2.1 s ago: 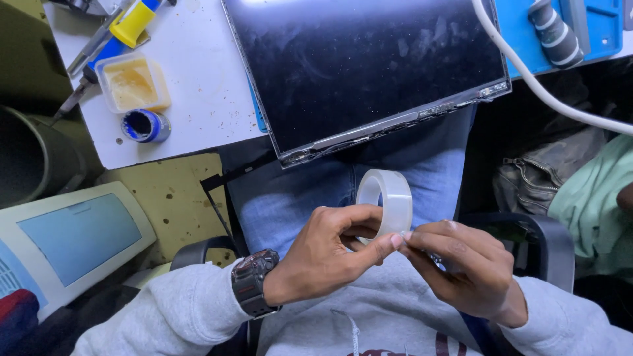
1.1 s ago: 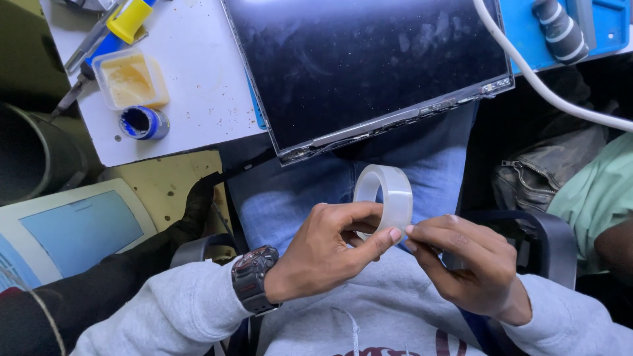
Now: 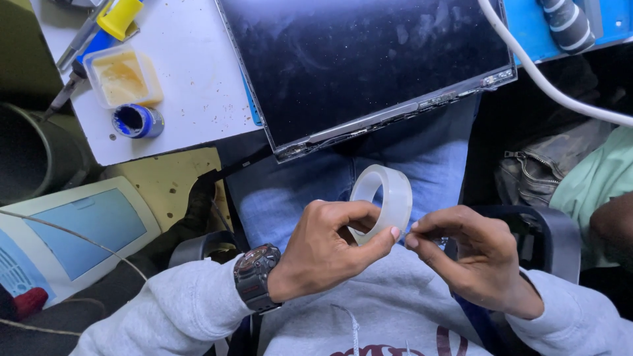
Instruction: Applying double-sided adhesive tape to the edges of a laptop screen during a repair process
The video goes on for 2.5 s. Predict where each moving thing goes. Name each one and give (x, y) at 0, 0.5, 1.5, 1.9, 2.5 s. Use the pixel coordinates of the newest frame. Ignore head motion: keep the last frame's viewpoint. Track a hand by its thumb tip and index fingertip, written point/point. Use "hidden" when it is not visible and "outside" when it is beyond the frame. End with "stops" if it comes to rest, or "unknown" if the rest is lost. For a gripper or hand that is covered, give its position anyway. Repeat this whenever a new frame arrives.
left hand: (398, 230)/(384, 239) (391, 221)/(380, 235) (392, 224)/(376, 237) (401, 234)/(385, 231) (391, 219)/(380, 238)
right hand: (412, 244)/(418, 227) (416, 243)/(423, 226) (414, 239)/(412, 222) (418, 236)/(416, 221) (439, 226)/(436, 211)

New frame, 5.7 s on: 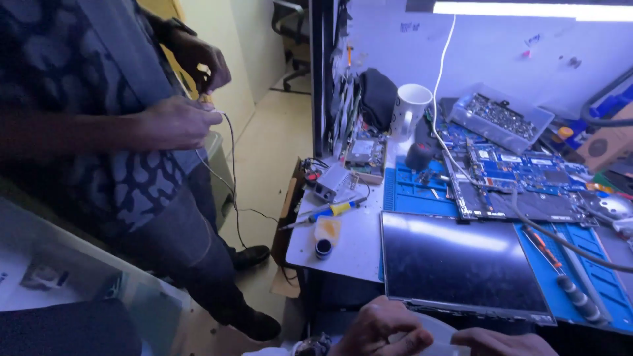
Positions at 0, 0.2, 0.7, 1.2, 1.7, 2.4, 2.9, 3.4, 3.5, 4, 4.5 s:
roll of clear double-sided tape: (433, 337) (434, 337) (438, 328) (459, 320) (453, 318) (465, 330) (460, 337) (458, 347) (456, 348) (449, 349) (437, 348)
left hand: (429, 333)/(402, 347) (423, 334)/(423, 342) (430, 331)/(430, 298) (431, 329)/(428, 311) (426, 326)/(426, 316) (434, 332)/(436, 320) outside/(444, 294) outside/(449, 299) stops
right hand: outside/(451, 344) outside/(450, 337) (477, 345)/(455, 320) (501, 325)/(467, 323) outside/(484, 285) outside/(478, 290) outside/(465, 299) outside/(464, 310) outside/(464, 311) outside/(468, 319) outside/(466, 329)

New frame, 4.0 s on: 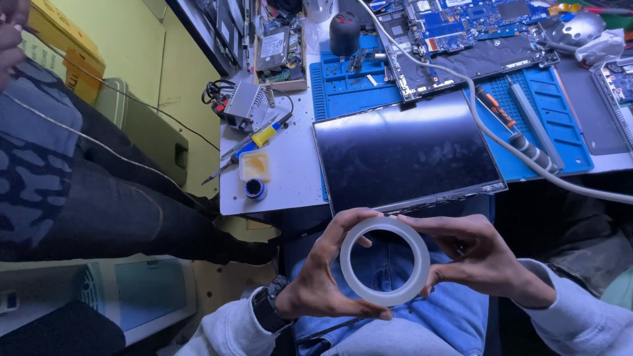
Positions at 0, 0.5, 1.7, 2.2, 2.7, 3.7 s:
roll of clear double-sided tape: (385, 261) (374, 262) (385, 236) (388, 246) (542, 86) (558, 90)
left hand: (382, 317)/(377, 214) (385, 313)/(376, 215) (369, 246)/(366, 210) (371, 243)/(373, 223) (370, 252)/(372, 219) (337, 223)/(338, 210)
right hand: (428, 289)/(407, 219) (417, 275)/(407, 229) (412, 266)/(408, 231) (423, 283)/(406, 250) (539, 119)/(537, 105) (544, 111)/(532, 103)

